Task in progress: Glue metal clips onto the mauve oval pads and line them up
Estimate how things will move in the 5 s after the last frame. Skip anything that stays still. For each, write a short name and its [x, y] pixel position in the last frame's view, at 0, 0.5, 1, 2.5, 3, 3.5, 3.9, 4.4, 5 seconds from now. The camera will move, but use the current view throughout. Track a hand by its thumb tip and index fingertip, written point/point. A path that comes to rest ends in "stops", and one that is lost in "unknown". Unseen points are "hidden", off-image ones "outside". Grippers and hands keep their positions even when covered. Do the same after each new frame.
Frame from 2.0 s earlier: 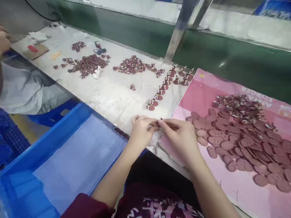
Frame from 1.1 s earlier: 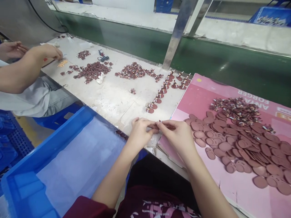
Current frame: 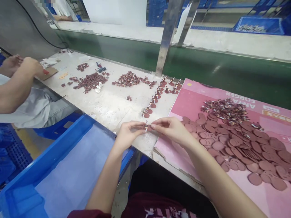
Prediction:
mauve oval pad with metal clip: [148, 127] [145, 120] [144, 119] stops
mauve oval pad: hidden hidden hidden hidden hidden [218, 167] [212, 163] [211, 163] [210, 162]
clear glue bottle with needle tip: hidden hidden hidden outside outside outside outside [268, 187] [258, 184]
left hand: [147, 131]/[147, 125] [132, 119]/[130, 112] [130, 116]/[127, 111] [189, 125]/[200, 127] [216, 162]/[215, 165] [212, 169]/[216, 157] [206, 161]/[215, 158] [206, 162]/[212, 159] [207, 162]/[210, 160]
right hand: [151, 125]/[149, 127] [146, 120]/[144, 121] [148, 120]/[146, 120] outside outside outside [280, 186]/[264, 181] [263, 179]/[248, 181] [252, 175]/[237, 174]

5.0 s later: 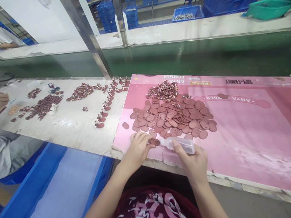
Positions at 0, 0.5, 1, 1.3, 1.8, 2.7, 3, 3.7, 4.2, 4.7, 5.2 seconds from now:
clear glue bottle with needle tip: [179, 145] [181, 146] [180, 146] [183, 147] [180, 147] [246, 138] [237, 136] stops
right hand: [172, 141]/[170, 143] [173, 141]/[171, 144] [173, 142]/[170, 145] [176, 142]/[173, 144] [173, 143]/[171, 145] [224, 131]/[248, 125] [217, 138]/outside [177, 106]/[177, 106] [158, 147]/[159, 144] [155, 144]/[154, 143] [154, 144]/[155, 144]

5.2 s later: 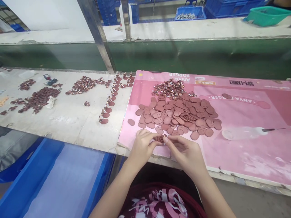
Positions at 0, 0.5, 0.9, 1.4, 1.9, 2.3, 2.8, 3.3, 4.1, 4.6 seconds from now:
mauve oval pad: [159, 139] [159, 138] [158, 138] [158, 139] [159, 138] [158, 139] [158, 138] [127, 138] [101, 130] [101, 129]
small metal clip: [165, 137] [164, 137] [162, 136] [161, 137] [161, 135] [160, 136] [161, 136] [131, 136] [98, 130] [98, 130]
left hand: [159, 140]/[163, 137] [158, 141]/[162, 136] [157, 140]/[162, 136] [155, 141]/[162, 132] [154, 141]/[161, 137] [155, 142]/[162, 137] [156, 143]/[163, 136] [131, 142]/[131, 136] [100, 134]/[101, 129] [99, 134]/[97, 127]
right hand: [164, 140]/[163, 141] [164, 140]/[162, 140] [165, 139]/[162, 140] [163, 138]/[161, 141] [160, 140]/[161, 141] [160, 139]/[161, 140] [160, 140]/[161, 140] [157, 131]/[157, 131] [161, 136]/[162, 134] [168, 136]/[170, 136]

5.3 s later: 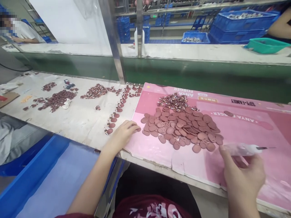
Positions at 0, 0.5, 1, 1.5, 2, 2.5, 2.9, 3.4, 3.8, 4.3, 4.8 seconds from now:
mauve oval pad: [138, 129] [155, 141] [160, 144] [162, 148] stops
clear glue bottle with needle tip: [240, 150] [249, 155] [263, 171] [195, 157] [190, 155] [192, 155] [191, 155] [192, 157] [192, 157] [191, 158] [235, 162]
left hand: [136, 130]/[140, 130] [153, 140]/[161, 138] [158, 148]/[164, 139] [163, 154]/[168, 146] [163, 154]/[168, 146] [164, 154]/[168, 145] [164, 154]/[167, 146] [164, 154]/[167, 145] [163, 154]/[167, 145] [163, 154]/[167, 146] [161, 151]/[167, 142]
right hand: [216, 146]/[234, 146] [230, 150]/[243, 153] [252, 165]/[241, 165] [183, 152]/[182, 155] [180, 152]/[179, 154] [180, 153]/[180, 155] [180, 152]/[180, 154] [182, 153]/[182, 156] [183, 153]/[183, 157] [182, 154]/[182, 157] [223, 156]/[228, 156]

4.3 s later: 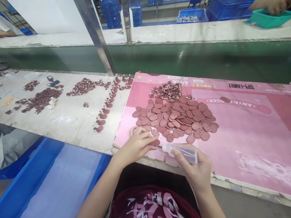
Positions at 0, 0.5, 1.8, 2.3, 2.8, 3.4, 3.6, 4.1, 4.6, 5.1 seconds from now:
mauve oval pad: [155, 143] [155, 142] [153, 145] [153, 145] [153, 142] [151, 142] stops
clear glue bottle with needle tip: [182, 153] [228, 153] [179, 152] [182, 153] [212, 150] [247, 146] stops
small metal clip: hidden hidden hidden hidden hidden hidden hidden [178, 113] [157, 140] [152, 140]
left hand: [156, 149]/[160, 140] [154, 146]/[160, 136] [153, 148]/[156, 143] [152, 148]/[155, 144] [151, 145]/[155, 141] [149, 145]/[152, 142] stops
right hand: [174, 148]/[174, 151] [216, 147]/[221, 147] [169, 148]/[172, 148] [172, 150]/[175, 149] unknown

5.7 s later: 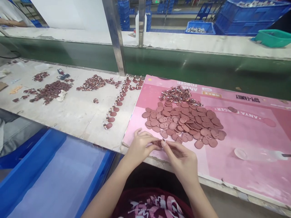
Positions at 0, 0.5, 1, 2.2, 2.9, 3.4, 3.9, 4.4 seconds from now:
mauve oval pad: [159, 144] [159, 143] [159, 144] [158, 144] [156, 144] [156, 145] [158, 144] [126, 143]
small metal clip: [164, 141] [163, 141] [163, 142] [161, 139] [159, 139] [159, 140] [163, 143] [131, 141]
left hand: [158, 146]/[161, 143] [158, 145]/[161, 144] [157, 146]/[162, 144] [153, 145]/[162, 148] [154, 147]/[162, 146] [157, 147]/[162, 147] [161, 148]/[163, 143] [130, 146]/[130, 140]
right hand: [162, 144]/[161, 144] [163, 145]/[161, 145] [162, 145]/[162, 146] [161, 141]/[161, 145] [158, 141]/[159, 146] [157, 141]/[159, 145] [163, 137]/[163, 143] [169, 136]/[169, 139]

